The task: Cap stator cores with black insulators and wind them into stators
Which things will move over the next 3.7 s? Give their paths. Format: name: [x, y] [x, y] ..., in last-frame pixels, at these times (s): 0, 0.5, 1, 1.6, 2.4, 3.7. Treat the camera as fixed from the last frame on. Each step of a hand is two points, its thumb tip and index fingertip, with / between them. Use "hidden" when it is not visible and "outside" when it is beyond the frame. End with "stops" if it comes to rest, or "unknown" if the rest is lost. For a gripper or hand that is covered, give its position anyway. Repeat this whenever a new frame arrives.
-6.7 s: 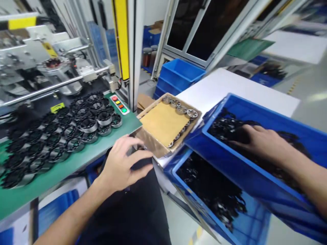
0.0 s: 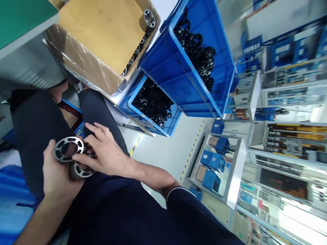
steel stator core: [68, 149] [77, 146] [84, 142] [56, 157] [25, 170] [36, 167]
steel stator core: [82, 169] [86, 165] [90, 161] [61, 178] [31, 196] [40, 199]
black plastic insulators: hidden hidden hidden [39, 162] [0, 180] [15, 174]
black plastic insulators: hidden hidden [164, 106] [81, 150] [52, 154] [53, 154]
right hand: [70, 161]/[80, 143] [150, 109]/[150, 99] [157, 108]/[162, 98] [78, 163]/[78, 139] [62, 199]/[40, 162] [65, 176]/[30, 151]

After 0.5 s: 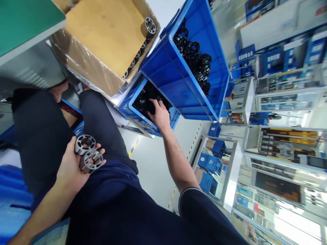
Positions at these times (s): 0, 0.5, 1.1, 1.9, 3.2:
steel stator core: [77, 146] [84, 143] [58, 156] [29, 168] [39, 165]
steel stator core: [86, 165] [89, 161] [63, 176] [34, 193] [43, 196]
black plastic insulators: hidden hidden [42, 160] [5, 177] [19, 172]
black plastic insulators: hidden [163, 109] [84, 148] [56, 152] [56, 152]
right hand: [149, 111]/[149, 101] [155, 110]/[161, 100] [80, 162]/[82, 138] [64, 197]/[45, 159] [66, 175]/[36, 148]

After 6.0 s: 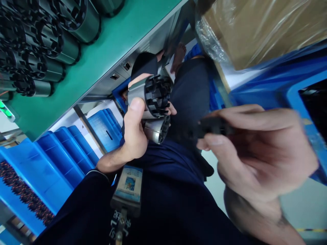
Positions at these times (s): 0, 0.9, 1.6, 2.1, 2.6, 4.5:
steel stator core: [146, 96] [133, 91] [138, 95] [143, 100] hidden hidden
steel stator core: [156, 129] [148, 126] [152, 128] [151, 128] hidden hidden
black plastic insulators: [212, 128] [163, 125] [168, 130] [161, 124] [160, 137] hidden
left hand: [163, 96]/[164, 81] [106, 92]/[151, 86] [114, 90]/[152, 84] [130, 90]/[159, 101] unknown
right hand: [194, 134]/[222, 103] [157, 140]/[173, 106] [168, 138]/[170, 129] [146, 156]/[158, 127] [153, 158]/[146, 87] unknown

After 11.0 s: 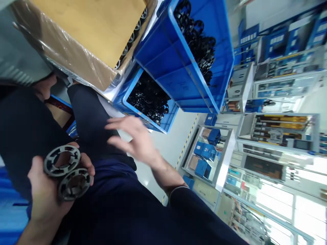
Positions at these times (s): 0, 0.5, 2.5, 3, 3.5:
steel stator core: hidden [64, 147] [12, 183] [21, 181] [28, 180]
steel stator core: hidden [78, 169] [23, 209] hidden hidden
black plastic insulators: hidden hidden outside outside [6, 191]
black plastic insulators: hidden hidden [57, 161] [56, 177] [64, 173]
right hand: [105, 143]/[108, 130] [148, 118]/[154, 120] [59, 181]/[21, 178] [50, 206]/[15, 194] [64, 196]/[42, 194]

